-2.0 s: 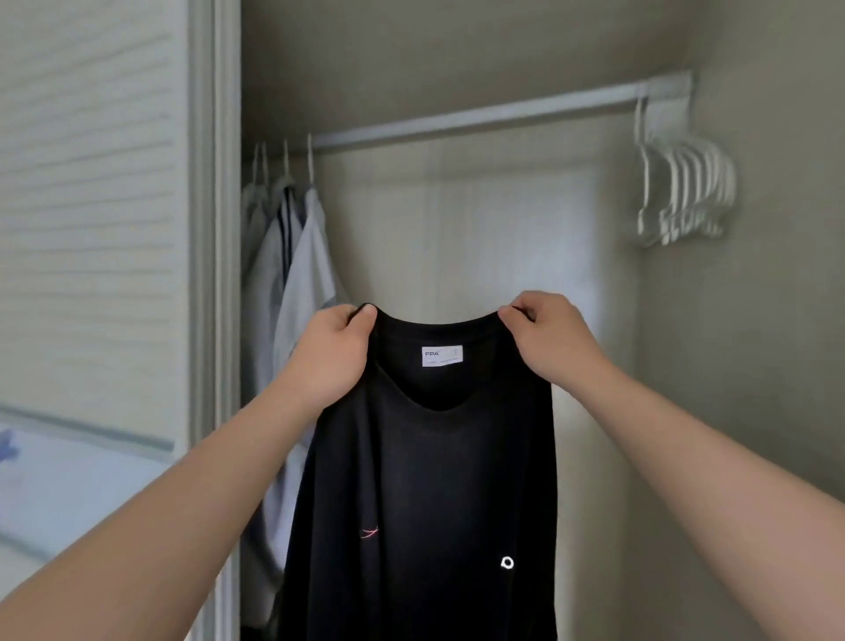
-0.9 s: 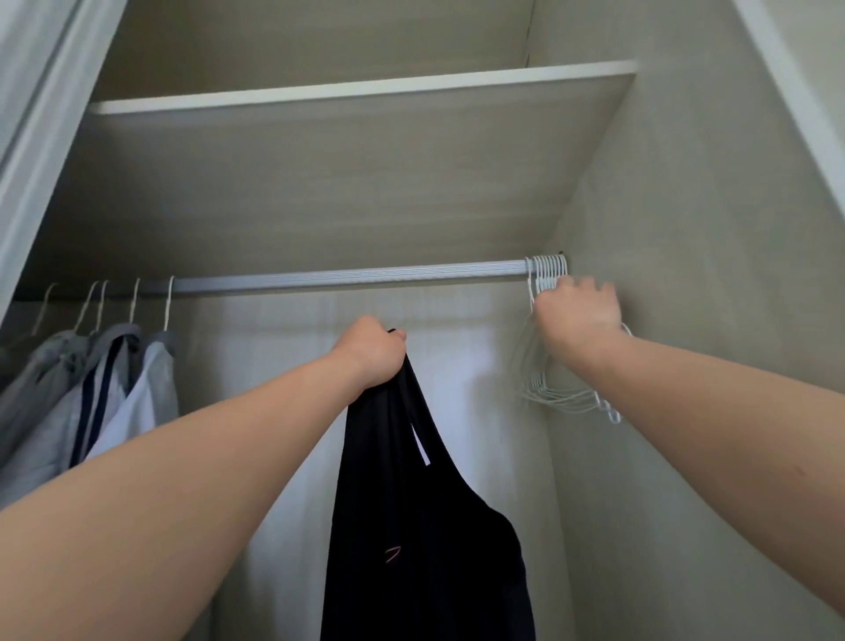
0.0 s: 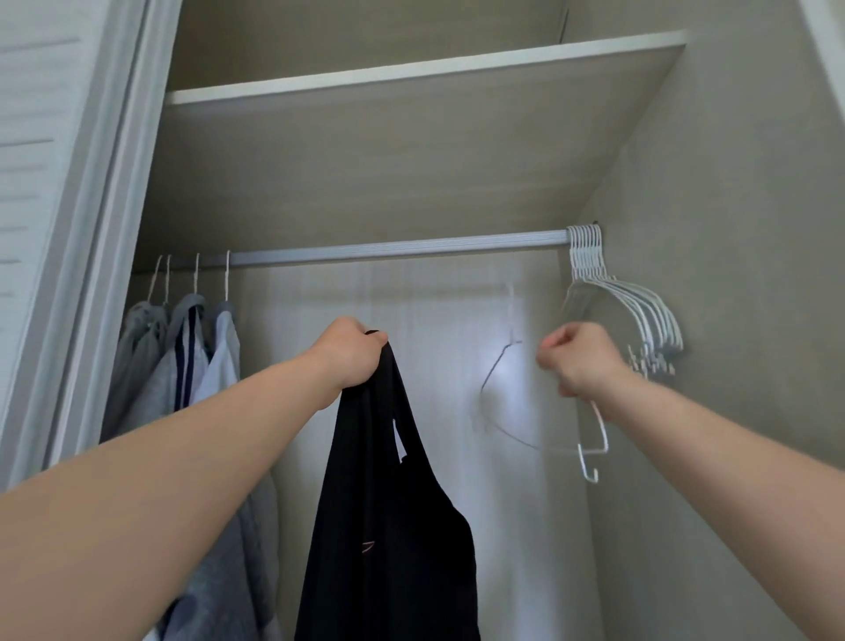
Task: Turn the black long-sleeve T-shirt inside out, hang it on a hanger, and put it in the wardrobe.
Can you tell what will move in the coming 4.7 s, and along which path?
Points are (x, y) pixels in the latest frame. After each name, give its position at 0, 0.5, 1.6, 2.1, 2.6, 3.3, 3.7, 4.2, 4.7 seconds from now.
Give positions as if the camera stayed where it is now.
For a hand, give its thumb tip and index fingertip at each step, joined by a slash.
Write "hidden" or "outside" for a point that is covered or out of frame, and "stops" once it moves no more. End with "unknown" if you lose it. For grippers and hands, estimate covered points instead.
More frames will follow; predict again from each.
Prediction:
black long-sleeve T-shirt: (385, 522) (345, 625) hidden hidden hidden hidden hidden hidden hidden
left hand: (379, 335)/(378, 352) (326, 319)/(306, 348) unknown
right hand: (547, 359)/(543, 356) (545, 388)/(532, 373) unknown

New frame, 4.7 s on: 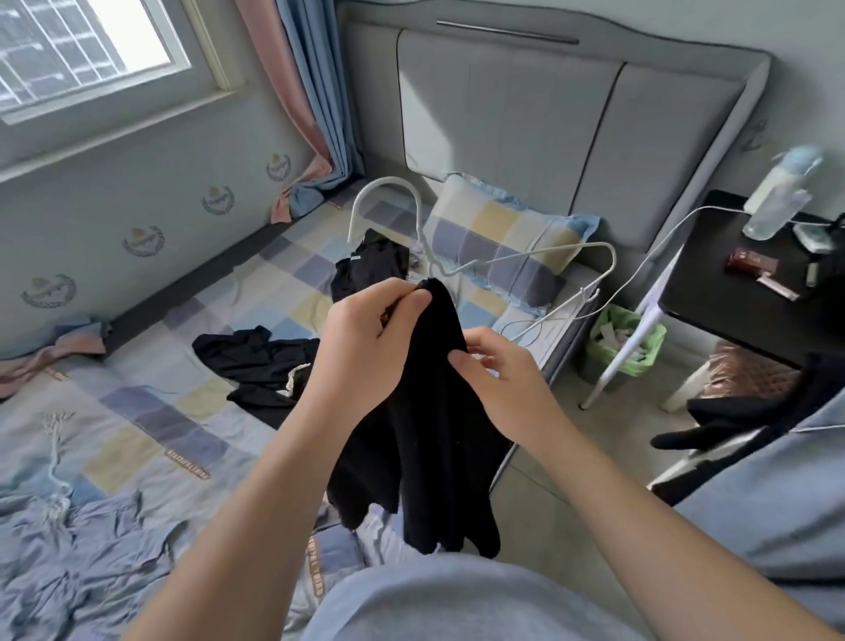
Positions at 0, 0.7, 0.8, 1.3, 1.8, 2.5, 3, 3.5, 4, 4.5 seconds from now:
black long-sleeve T-shirt: (425, 423) (414, 462) (415, 460) (406, 469) (431, 503) (455, 485) (457, 448) (466, 456) (472, 464) (446, 444)
white wire hanger: (442, 278) (430, 322) (417, 324) (397, 378) (448, 397) (526, 362) (541, 382) (520, 367) (501, 361) (442, 331)
left hand: (418, 292)/(424, 312) (410, 336)/(418, 356) (401, 336)/(412, 357) (364, 383)/(376, 390) (432, 417)/(421, 438) (376, 378)/(374, 368) (331, 343)/(346, 335) (376, 360)/(375, 329) (391, 364)/(394, 359) (365, 348)/(353, 349)
right hand: (452, 354)/(442, 346) (461, 420)/(472, 445) (466, 434)/(490, 462) (552, 427)/(546, 436) (468, 391)/(474, 408) (532, 356)/(539, 388) (539, 385)/(553, 410) (529, 370)/(532, 389) (499, 368)/(509, 391) (549, 411)/(546, 402)

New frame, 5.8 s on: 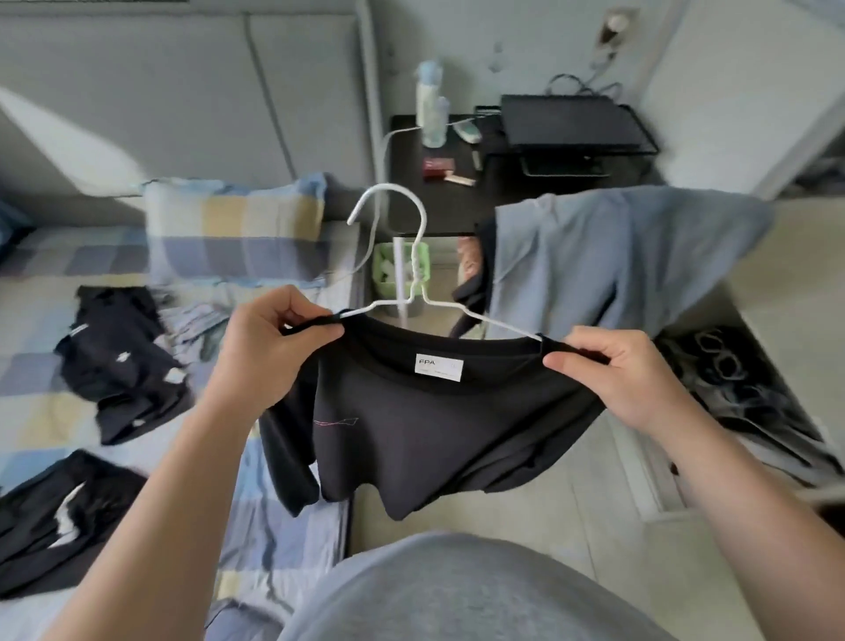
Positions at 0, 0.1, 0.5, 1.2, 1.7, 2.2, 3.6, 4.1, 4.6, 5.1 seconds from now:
black long-sleeve T-shirt: (429, 416) (493, 426) (771, 463) outside (837, 307) outside outside outside outside outside
white wire hanger: (420, 301) (534, 304) outside outside outside outside hidden hidden hidden outside
left hand: (341, 329)/(325, 322) (421, 331)/(415, 321) (691, 318)/(743, 313) outside outside outside outside outside outside outside
right hand: (542, 357)/(569, 379) (624, 373)/(640, 391) outside outside outside outside unknown

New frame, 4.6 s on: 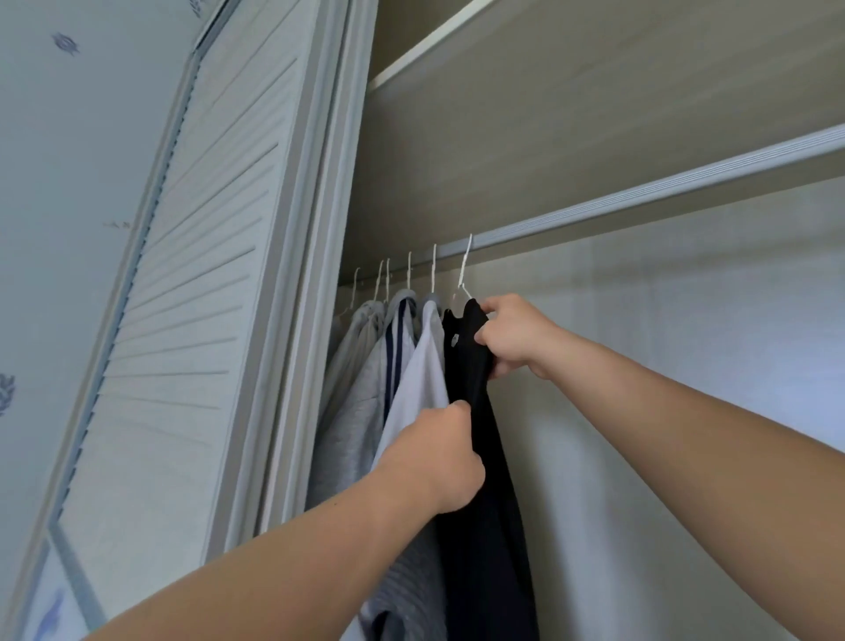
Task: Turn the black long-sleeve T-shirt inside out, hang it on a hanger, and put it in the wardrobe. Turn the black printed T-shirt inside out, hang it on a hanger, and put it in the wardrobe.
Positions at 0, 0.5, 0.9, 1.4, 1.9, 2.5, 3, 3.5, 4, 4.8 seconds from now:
black long-sleeve T-shirt: (486, 496) (456, 504) outside hidden hidden hidden hidden hidden hidden hidden
white wire hanger: (462, 291) (448, 297) (441, 300) hidden hidden hidden hidden hidden hidden hidden
left hand: (464, 447)/(461, 446) (400, 458)/(411, 451) outside/(197, 640) unknown
right hand: (491, 337)/(468, 330) (462, 353)/(454, 330) (309, 553)/(287, 513) unknown

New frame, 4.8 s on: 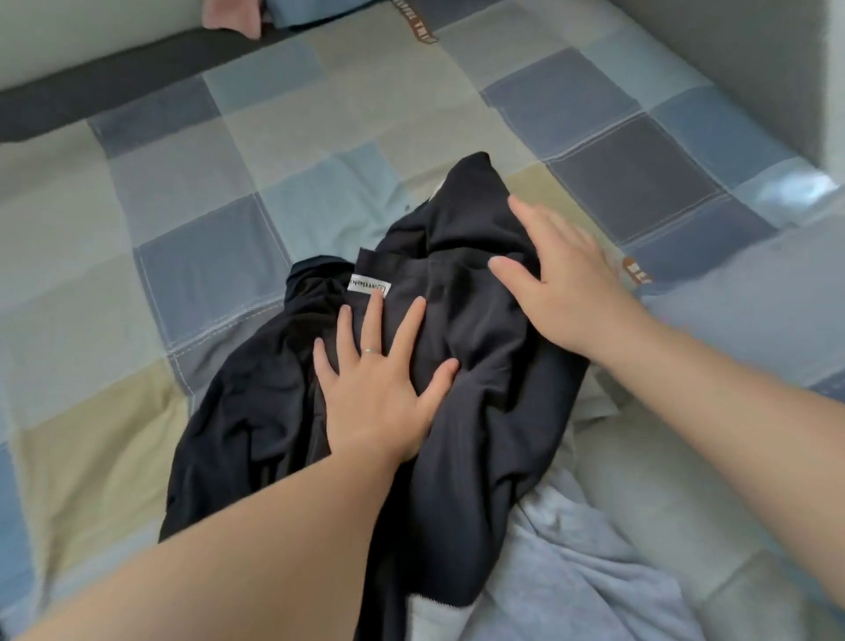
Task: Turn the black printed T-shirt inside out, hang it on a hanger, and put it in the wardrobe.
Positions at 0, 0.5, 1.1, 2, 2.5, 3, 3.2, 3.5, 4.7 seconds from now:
black printed T-shirt: (403, 390) (405, 389) (353, 499) hidden hidden hidden hidden hidden hidden
left hand: (452, 358)/(419, 299) (447, 358)/(417, 301) (424, 433)/(374, 389) unknown
right hand: (495, 257)/(511, 193) (473, 212)/(475, 219) (550, 444)/(562, 468) unknown

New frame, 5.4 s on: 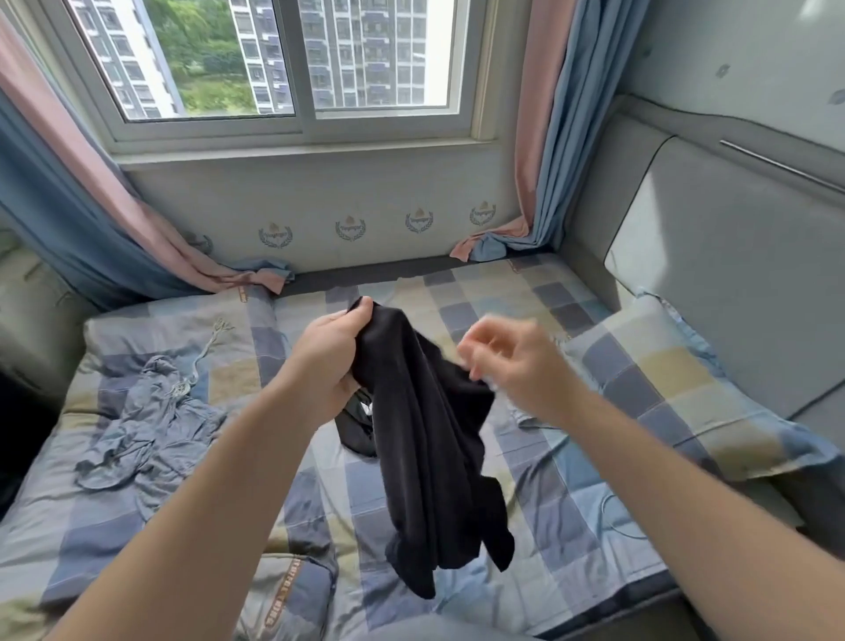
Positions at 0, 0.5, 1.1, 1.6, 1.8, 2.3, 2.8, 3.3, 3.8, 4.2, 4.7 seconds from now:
black printed T-shirt: (429, 436) (383, 460) (466, 447) (487, 461) (445, 466) (392, 472) (415, 465) (486, 478) (454, 469) (416, 482) (487, 506)
left hand: (371, 302)/(386, 318) (379, 281)/(392, 304) (413, 367)/(380, 328) (468, 422)/(465, 438) (419, 377)/(433, 392) (401, 351)/(412, 370) (357, 336)/(364, 352) (456, 463)/(438, 417) (434, 410)/(442, 419) (402, 368)/(407, 380) (478, 514)/(471, 481)
right hand: (459, 349)/(461, 355) (409, 406)/(413, 434) (491, 351)/(484, 381) (519, 306)/(512, 335) (527, 349)/(529, 349) (403, 461)/(405, 432) (496, 448)/(508, 467) (485, 379)/(471, 389) (496, 368)/(506, 342) (449, 459)/(444, 465) (491, 385)/(479, 395)

